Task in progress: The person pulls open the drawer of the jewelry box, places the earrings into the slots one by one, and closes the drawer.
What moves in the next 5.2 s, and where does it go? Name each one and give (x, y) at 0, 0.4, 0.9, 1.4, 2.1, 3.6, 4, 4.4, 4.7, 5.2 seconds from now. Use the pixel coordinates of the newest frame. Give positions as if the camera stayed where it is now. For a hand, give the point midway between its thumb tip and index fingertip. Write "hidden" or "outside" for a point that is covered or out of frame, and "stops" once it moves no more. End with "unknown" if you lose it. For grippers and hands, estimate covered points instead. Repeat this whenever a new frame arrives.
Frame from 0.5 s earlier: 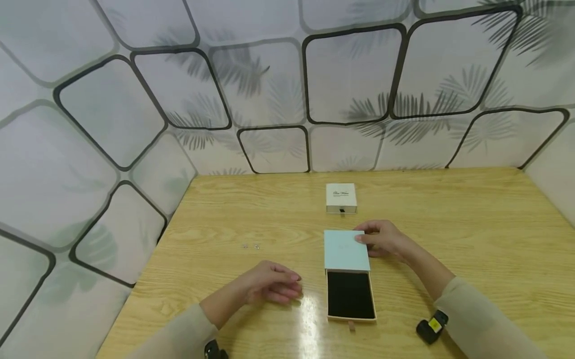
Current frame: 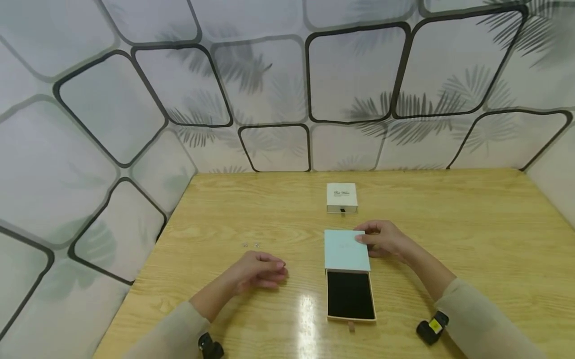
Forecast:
small silver earring: (257, 245) (257, 245) hidden hidden hidden (282, 254) (294, 259) (311, 266) (323, 270) (342, 273)
left hand: (284, 266) (270, 256) (256, 241) (258, 243) (260, 247) (285, 258) (297, 262) (313, 267) (326, 271) (346, 277)

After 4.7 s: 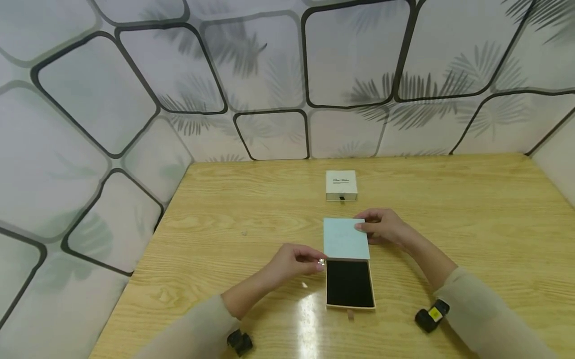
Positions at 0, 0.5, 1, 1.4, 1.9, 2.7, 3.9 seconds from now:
small silver earring: (322, 262) (341, 264) (349, 270) (347, 272) stops
left hand: (325, 262) (345, 268) (354, 272) (352, 273) stops

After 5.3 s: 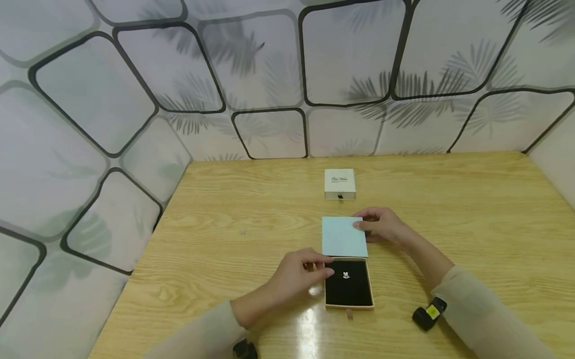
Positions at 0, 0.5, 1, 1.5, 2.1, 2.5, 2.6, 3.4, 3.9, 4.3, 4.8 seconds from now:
left hand: (334, 266) (313, 259) (289, 252) (260, 232) (239, 226) (235, 227) (236, 228) (244, 230) (246, 231) (249, 230) (257, 236)

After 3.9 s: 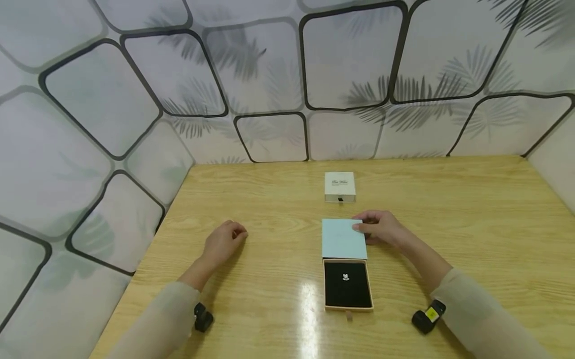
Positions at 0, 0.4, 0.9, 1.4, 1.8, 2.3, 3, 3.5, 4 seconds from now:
small silver earring: hidden (250, 233) (253, 236) (273, 249) (281, 254) (287, 259) (297, 265) (307, 271) (322, 276)
left hand: (247, 233) (250, 232) (258, 237) (277, 251) (285, 257) (290, 261) (302, 268) (312, 276) (328, 281)

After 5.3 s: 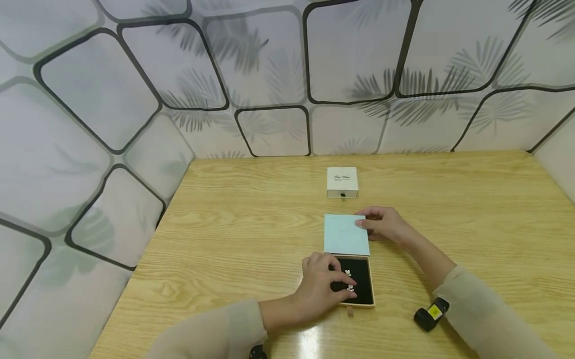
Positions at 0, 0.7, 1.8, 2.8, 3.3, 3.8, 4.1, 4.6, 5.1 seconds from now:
left hand: (356, 290) (353, 290) (351, 289) (349, 306) (334, 275) (325, 279) (320, 276) (323, 272) (325, 299)

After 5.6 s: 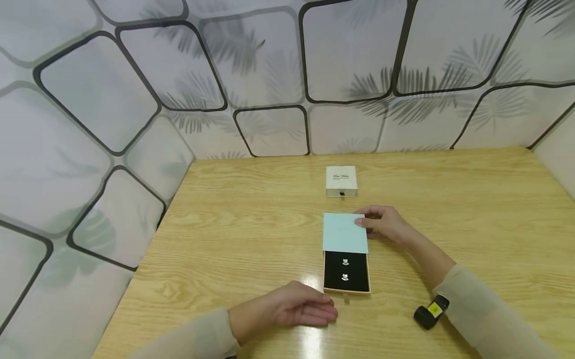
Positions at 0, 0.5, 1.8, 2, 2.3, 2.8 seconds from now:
black-lined jewelry box drawer: (347, 271) (347, 272) (346, 262) (346, 259) (346, 256) hidden
left hand: (333, 302) (350, 302) (351, 274) (349, 268) (349, 263) unknown

